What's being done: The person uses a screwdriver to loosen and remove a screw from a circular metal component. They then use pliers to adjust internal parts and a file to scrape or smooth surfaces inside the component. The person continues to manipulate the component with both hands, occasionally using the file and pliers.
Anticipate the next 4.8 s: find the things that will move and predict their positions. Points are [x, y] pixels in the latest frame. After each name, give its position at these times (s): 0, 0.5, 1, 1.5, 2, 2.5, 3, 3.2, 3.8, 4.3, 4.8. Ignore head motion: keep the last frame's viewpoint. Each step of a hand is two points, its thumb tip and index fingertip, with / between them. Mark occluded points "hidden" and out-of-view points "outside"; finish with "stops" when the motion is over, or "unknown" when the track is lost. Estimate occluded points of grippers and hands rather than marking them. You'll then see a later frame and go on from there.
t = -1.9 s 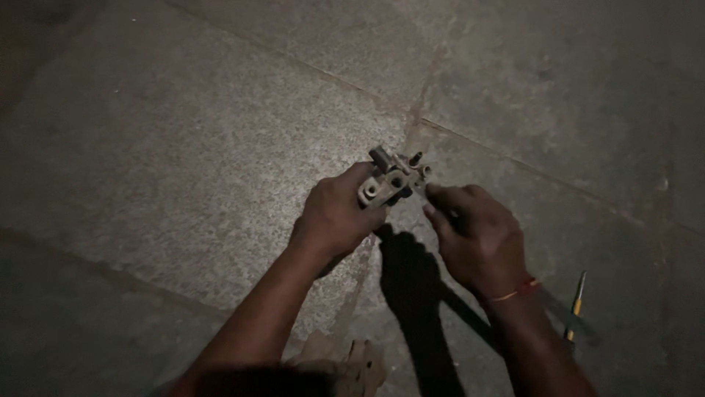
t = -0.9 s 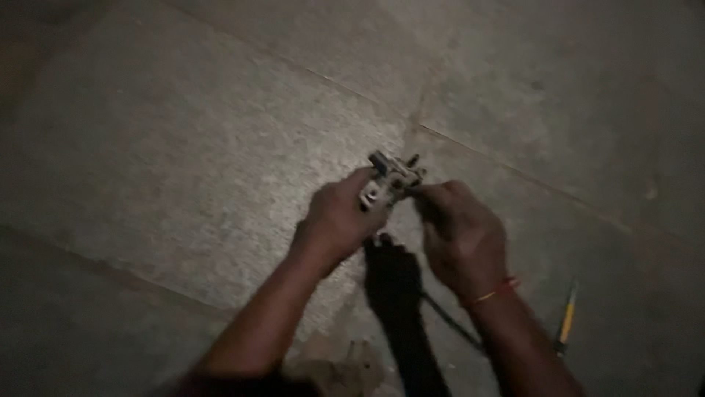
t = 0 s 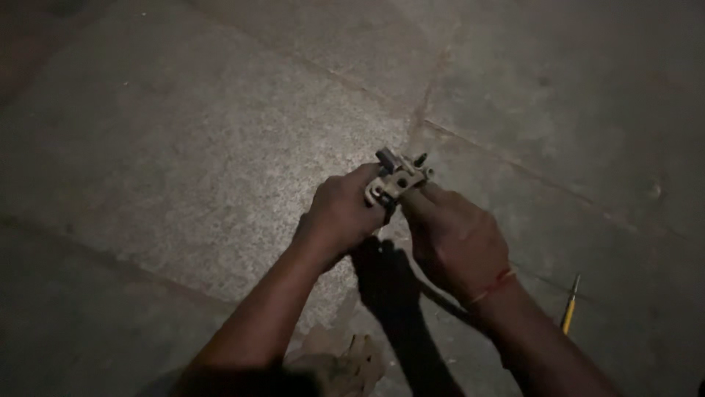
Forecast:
circular metal component: [395, 182] [392, 181] [397, 184] [409, 178] [408, 183] [412, 186] [415, 185] [410, 182] [410, 180] [402, 179] [393, 177]
long flat file blade: hidden [523, 250] [482, 205] [451, 170] [531, 309] [533, 298] [544, 275] [535, 289] [536, 281] [520, 294] [503, 287]
left hand: [385, 212]/[383, 171] [389, 212]/[383, 172] [393, 219]/[383, 190] [402, 213]/[387, 182] [402, 206]/[389, 182] [408, 215]/[396, 183] [414, 209]/[400, 188] [413, 212]/[401, 184] [426, 221]/[405, 187] [414, 210]/[395, 188] [410, 215]/[381, 172]
right hand: [418, 212]/[406, 189] [416, 194]/[408, 182] [410, 205]/[403, 194] [448, 180]/[457, 170] [445, 191]/[453, 177] [439, 201]/[438, 183] [438, 189]/[435, 174] [436, 195]/[433, 168] [445, 176]/[449, 162] [428, 197]/[429, 180] [418, 215]/[411, 198]

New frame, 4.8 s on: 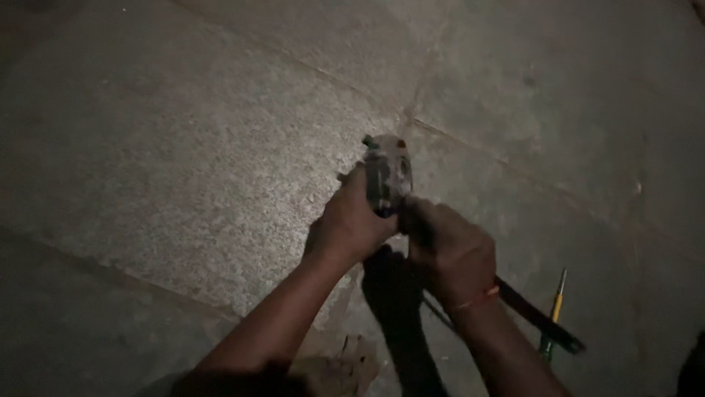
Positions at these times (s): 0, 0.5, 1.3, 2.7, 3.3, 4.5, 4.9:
circular metal component: [387, 176] [388, 193] [403, 190] [398, 189] [403, 192] [394, 190] [394, 190]
long flat file blade: [501, 289] [433, 216] hidden [487, 268] [495, 270] [503, 281] [503, 281]
left hand: [404, 215]/[374, 171] [391, 202]/[373, 164] [411, 224]/[392, 171] [401, 220]/[386, 171] [407, 222]/[393, 176] [398, 193]/[379, 170] [396, 195]/[380, 174]
right hand: [413, 215]/[405, 198] [431, 226]/[434, 195] [437, 191]/[436, 164] [426, 218]/[415, 172] [427, 203]/[422, 173] [596, 327]/[599, 316] [567, 377]/[589, 386]

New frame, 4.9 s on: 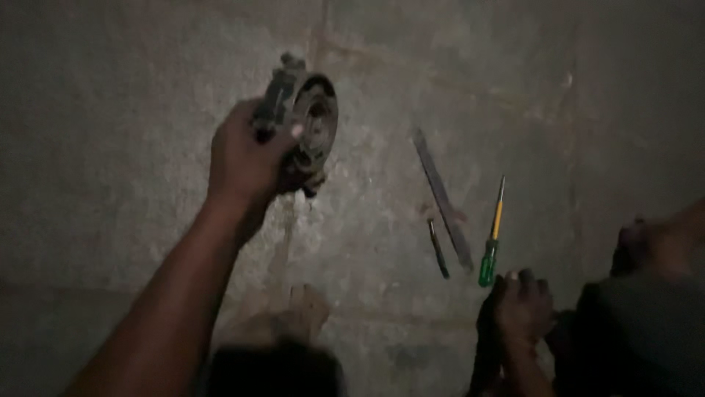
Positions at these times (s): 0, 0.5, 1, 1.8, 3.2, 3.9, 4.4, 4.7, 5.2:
circular metal component: [302, 124] [301, 123] [221, 63] [253, 122] [253, 121] [270, 127] [272, 117] [275, 124] [278, 131]
long flat file blade: [443, 200] [382, 192] [409, 173] stops
small scrap of sandpaper: [443, 214] [422, 213] [287, 121] [300, 149] [230, 71] [263, 68] [246, 109] [245, 152] [270, 145]
left hand: [302, 128]/[285, 108] [301, 127]/[286, 110] [228, 75]/[194, 46] [236, 94]/[244, 103] [220, 94]/[239, 108] [240, 102]/[260, 114] [241, 99]/[262, 116] [240, 95]/[261, 118] [252, 91]/[273, 111]
right hand: [513, 274]/[533, 276] [407, 232]/[414, 223] [360, 239]/[364, 218] [318, 147]/[320, 142] [267, 86]/[279, 94] [282, 84]/[299, 90] [272, 119]/[287, 125] [277, 157]/[293, 156] [302, 159]/[303, 158]

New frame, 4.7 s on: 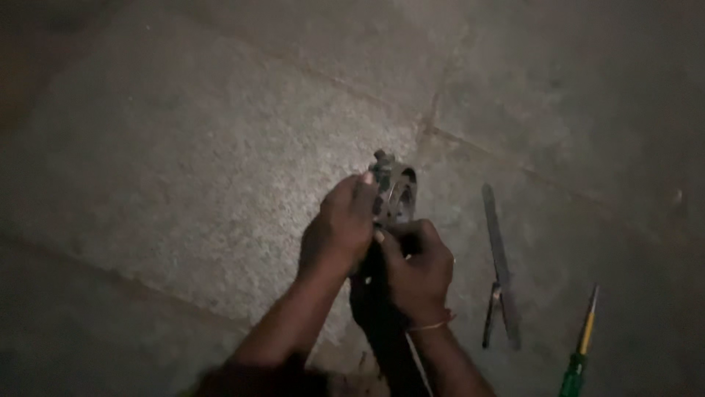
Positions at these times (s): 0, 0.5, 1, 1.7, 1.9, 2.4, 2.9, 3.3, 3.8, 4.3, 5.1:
circular metal component: [391, 201] [389, 205] [394, 205] [400, 194] [403, 196] [403, 193] [398, 195] [397, 193] [400, 191] [401, 192] [399, 200]
small scrap of sandpaper: [378, 230] [403, 231] [432, 213] [415, 191] [429, 177] [421, 179] [413, 185] [401, 207] [404, 203] [419, 174] [419, 242]
left hand: [372, 175]/[376, 192] [378, 170]/[386, 186] [397, 177]/[394, 169] [387, 179]/[388, 182] [389, 176]/[395, 181] [389, 177]/[389, 174] [383, 177]/[386, 178] [382, 177]/[386, 178] [385, 175]/[388, 179] [388, 170]/[391, 170] [384, 176]/[386, 182]
right hand: [382, 228]/[395, 228] [405, 234]/[405, 233] [437, 206]/[434, 202] [417, 189]/[423, 189] [432, 176]/[430, 179] [422, 175]/[432, 182] [414, 192]/[419, 194] [404, 205]/[411, 208] [408, 197]/[418, 201] [417, 181]/[425, 186] [421, 241]/[420, 236]

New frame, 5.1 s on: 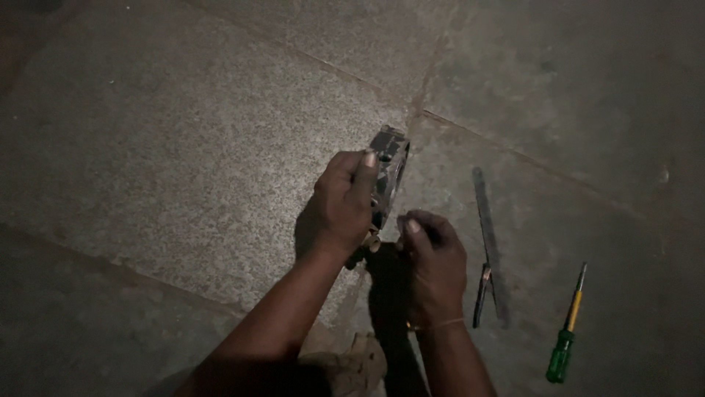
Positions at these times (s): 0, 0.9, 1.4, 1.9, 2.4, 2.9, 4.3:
circular metal component: [386, 182] [385, 174] [383, 174] [383, 175] [366, 182] [367, 175] [365, 184]
small scrap of sandpaper: [405, 222] [387, 192] [399, 158] [393, 186] [375, 192] [379, 171] [398, 191]
left hand: [370, 158]/[373, 164] [369, 158]/[377, 163] [370, 166]/[374, 169] [374, 161]/[371, 172] [361, 179]/[357, 185] [356, 171]/[356, 184] [349, 167]/[352, 180]
right hand: [410, 223]/[408, 219] [392, 191]/[401, 192] [403, 156]/[401, 162] [397, 188]/[394, 187] [379, 186]/[384, 190] [380, 180]/[375, 199] [401, 192]/[394, 200]

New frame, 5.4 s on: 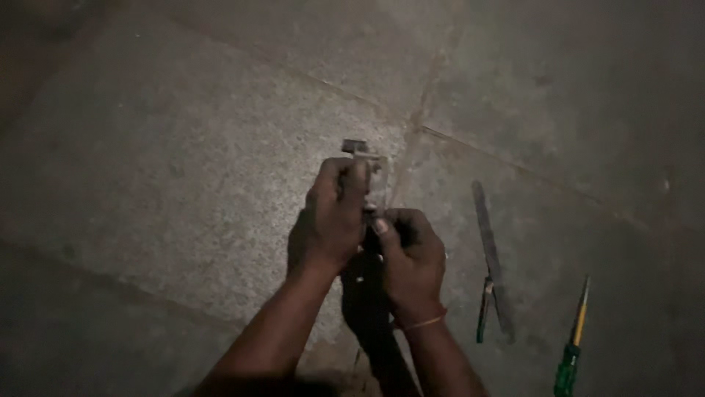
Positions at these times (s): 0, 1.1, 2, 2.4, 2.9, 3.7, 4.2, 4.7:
circular metal component: [369, 185] [383, 195] [384, 196] [387, 194] [394, 203] [393, 199] [387, 206] [386, 203]
small scrap of sandpaper: [377, 219] [401, 191] [377, 221] [395, 206] [404, 203] [423, 239] [418, 217] [402, 195]
left hand: [367, 163]/[368, 168] [375, 194]/[369, 201] [375, 173]/[365, 179] [379, 180]/[376, 185] [388, 188]/[387, 189] [377, 192]/[383, 189] [370, 193]/[370, 209] [370, 188]/[369, 201]
right hand: [382, 223]/[383, 221] [401, 194]/[398, 208] [379, 221]/[386, 224] [399, 210]/[401, 215] [405, 199]/[411, 211] [426, 237]/[434, 238] [426, 213]/[429, 211] [406, 198]/[416, 199]

